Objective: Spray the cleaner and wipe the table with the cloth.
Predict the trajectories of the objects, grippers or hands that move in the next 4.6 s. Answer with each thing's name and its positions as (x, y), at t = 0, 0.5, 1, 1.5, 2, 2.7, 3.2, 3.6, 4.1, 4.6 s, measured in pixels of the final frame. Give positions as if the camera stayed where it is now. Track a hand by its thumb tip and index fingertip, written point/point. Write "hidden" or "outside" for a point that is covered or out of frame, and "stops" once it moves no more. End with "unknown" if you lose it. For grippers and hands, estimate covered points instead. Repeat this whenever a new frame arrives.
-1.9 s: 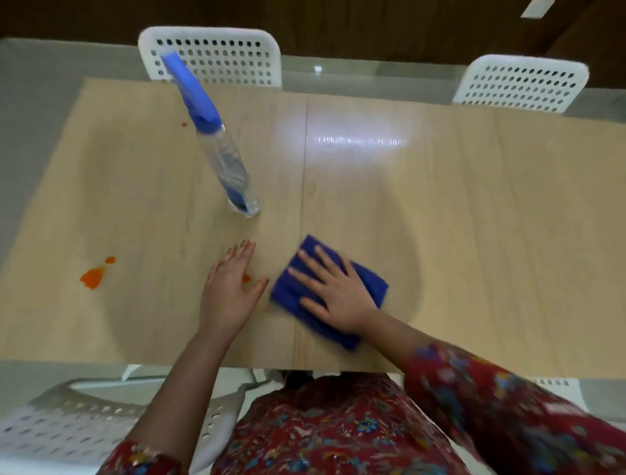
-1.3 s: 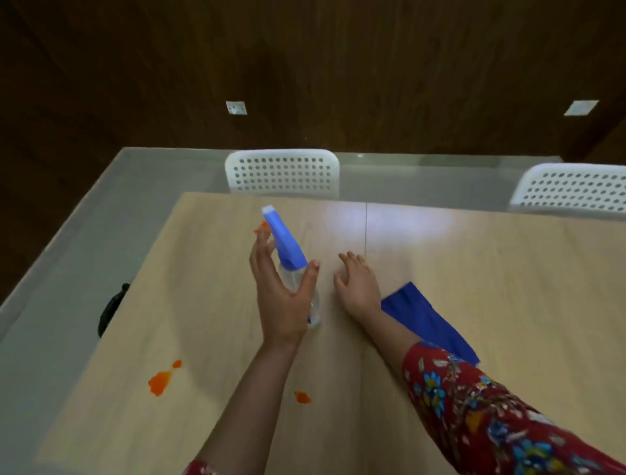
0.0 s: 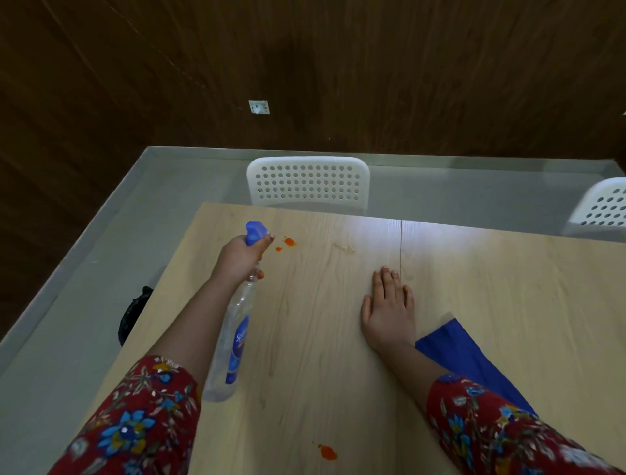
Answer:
clear spray bottle with blue nozzle: (238, 315) (173, 334) (208, 386) outside outside outside outside outside outside (510, 453)
left hand: (271, 233)/(264, 250) (194, 245)/(186, 269) (234, 281)/(231, 298) (288, 358)/(280, 372) (160, 398)/(153, 432) (150, 462)/outside outside outside (230, 427)/(222, 446) (518, 386)/(440, 321)
right hand: (369, 295)/(381, 270) (369, 297)/(380, 271) (364, 297)/(379, 269) (367, 376)/(366, 345) (372, 442)/(375, 390) (373, 446)/(375, 394) (374, 446)/(374, 395) (374, 445)/(376, 395) outside/(344, 437) outside/(480, 408)

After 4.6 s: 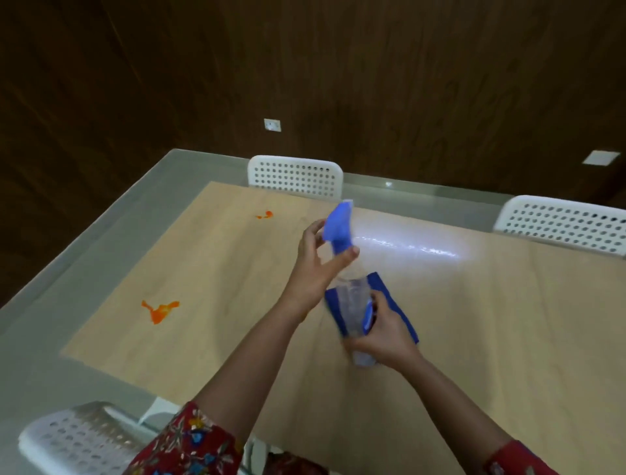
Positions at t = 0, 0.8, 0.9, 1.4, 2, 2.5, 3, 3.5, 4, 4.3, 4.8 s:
clear spray bottle with blue nozzle: (352, 289) (499, 268) (489, 284) stops
blue cloth: (383, 306) (372, 298) (373, 285) (352, 223) (336, 220) (226, 205) (177, 232) (230, 238) (208, 231) (223, 209) (218, 196)
left hand: (355, 246)/(331, 224) (410, 292)/(381, 268) (405, 282)/(391, 257) (367, 217)/(368, 204) (351, 213)/(354, 202) (237, 194)/(232, 185) (190, 220)/(190, 207) (241, 233)/(249, 220) (223, 225)/(227, 212) (234, 200)/(230, 189) (228, 185)/(220, 178)
right hand: (340, 339)/(361, 296) (444, 295)/(489, 300) (448, 305)/(471, 311) (383, 231)/(380, 228) (376, 221)/(384, 218) (286, 216)/(292, 204) stops

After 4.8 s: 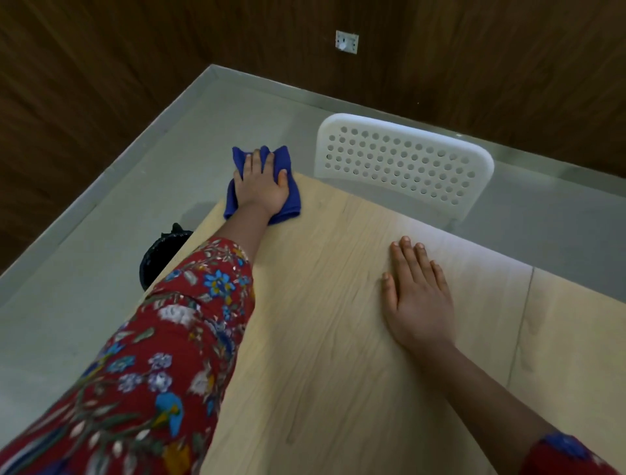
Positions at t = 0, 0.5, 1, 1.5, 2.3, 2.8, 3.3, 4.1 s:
blue cloth: (262, 184) (331, 232) (446, 263) (434, 315) (396, 318) (177, 283) (276, 301) (299, 398)
left hand: (282, 170)/(268, 153) (360, 227)/(352, 199) (479, 262)/(475, 230) (473, 318)/(464, 277) (422, 323)/(429, 288) (201, 270)/(203, 242) (300, 298)/(300, 263) (328, 390)/(322, 343)
right hand: (389, 275)/(398, 243) (532, 345)/(525, 313) outside/(620, 330) (607, 355)/(602, 322) (467, 322)/(476, 294) (386, 321)/(399, 287) (391, 319)/(396, 286) (533, 464)/(533, 414)

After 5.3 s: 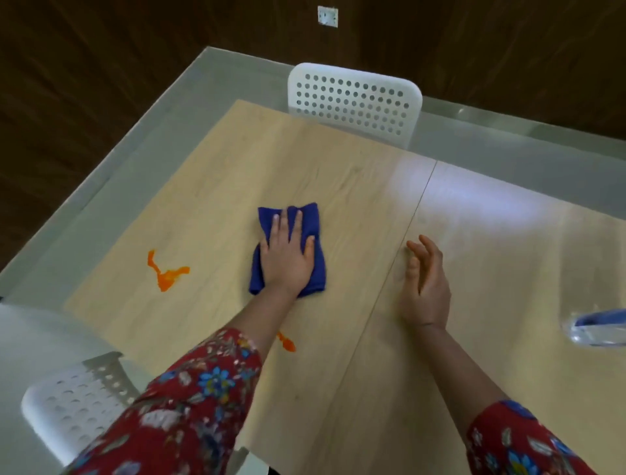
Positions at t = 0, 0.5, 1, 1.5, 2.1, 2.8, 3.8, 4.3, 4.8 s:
blue cloth: (288, 250) (255, 250) (204, 213) (112, 270) (125, 287) (177, 219) (228, 232) (275, 252) (261, 285)
left hand: (309, 237)/(294, 212) (278, 240)/(269, 215) (221, 201)/(220, 181) (131, 251)/(133, 232) (151, 274)/(146, 249) (196, 203)/(183, 186) (251, 220)/(240, 198) (302, 246)/(299, 219) (288, 275)/(282, 247)
right hand: (416, 257)/(422, 235) (359, 268)/(363, 252) (275, 242)/(293, 220) (279, 241)/(294, 223) (282, 241)/(294, 223) (281, 242)/(293, 224) (378, 292)/(380, 269) (424, 289)/(450, 269) (411, 287)/(430, 262)

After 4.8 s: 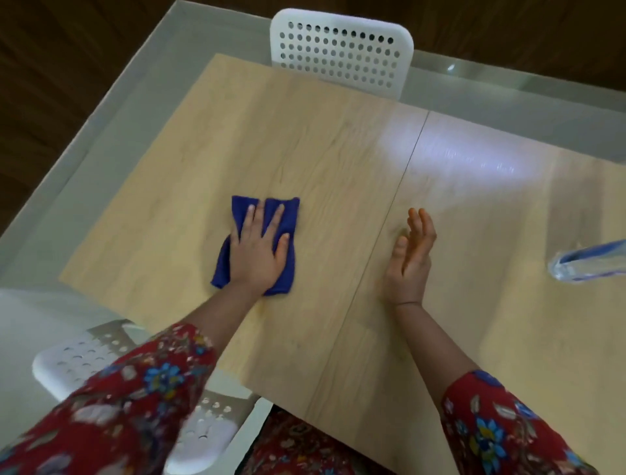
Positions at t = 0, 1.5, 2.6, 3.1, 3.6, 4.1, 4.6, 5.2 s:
blue cloth: (257, 245) (234, 343) (133, 199) (121, 226) (271, 252) (302, 293) (293, 304) (282, 316)
left hand: (284, 234)/(275, 206) (260, 341)/(266, 306) (153, 185)/(150, 162) (147, 212)/(138, 187) (299, 248)/(292, 215) (271, 279)/(261, 269) (271, 312)/(268, 266) (215, 328)/(220, 293)
right hand: (406, 235)/(424, 211) (353, 273)/(354, 251) (246, 246)/(254, 221) (255, 237)/(264, 217) (357, 239)/(340, 230) (307, 284)/(323, 283) (311, 318)/(310, 273) (309, 308)/(311, 292)

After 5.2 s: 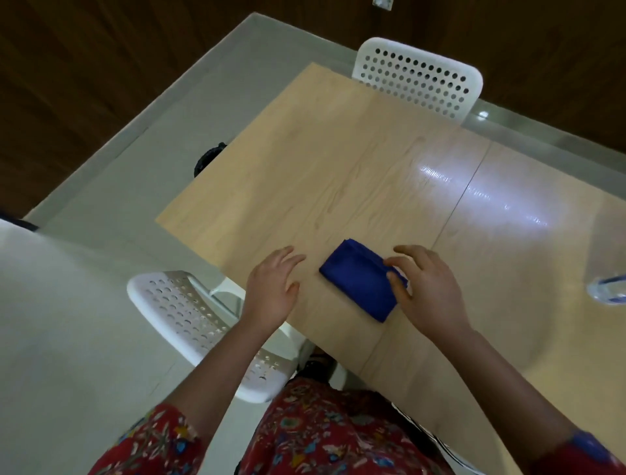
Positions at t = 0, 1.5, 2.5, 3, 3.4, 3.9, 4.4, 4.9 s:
blue cloth: (362, 278) (360, 321) (199, 216) (229, 211) (260, 217) (301, 201) (302, 122) (334, 159)
left hand: (293, 283)/(302, 254) (232, 289)/(227, 276) (141, 237)/(161, 226) (162, 222)/(150, 221) (171, 213)/(155, 205) (232, 179)/(223, 165) (285, 163)/(275, 145) (297, 165)/(290, 148)
right hand: (391, 273)/(388, 264) (350, 336)/(332, 312) (179, 215)/(169, 206) (208, 210)/(201, 198) (244, 215)/(234, 201) (284, 203)/(270, 190) (287, 114)/(283, 106) (321, 152)/(318, 138)

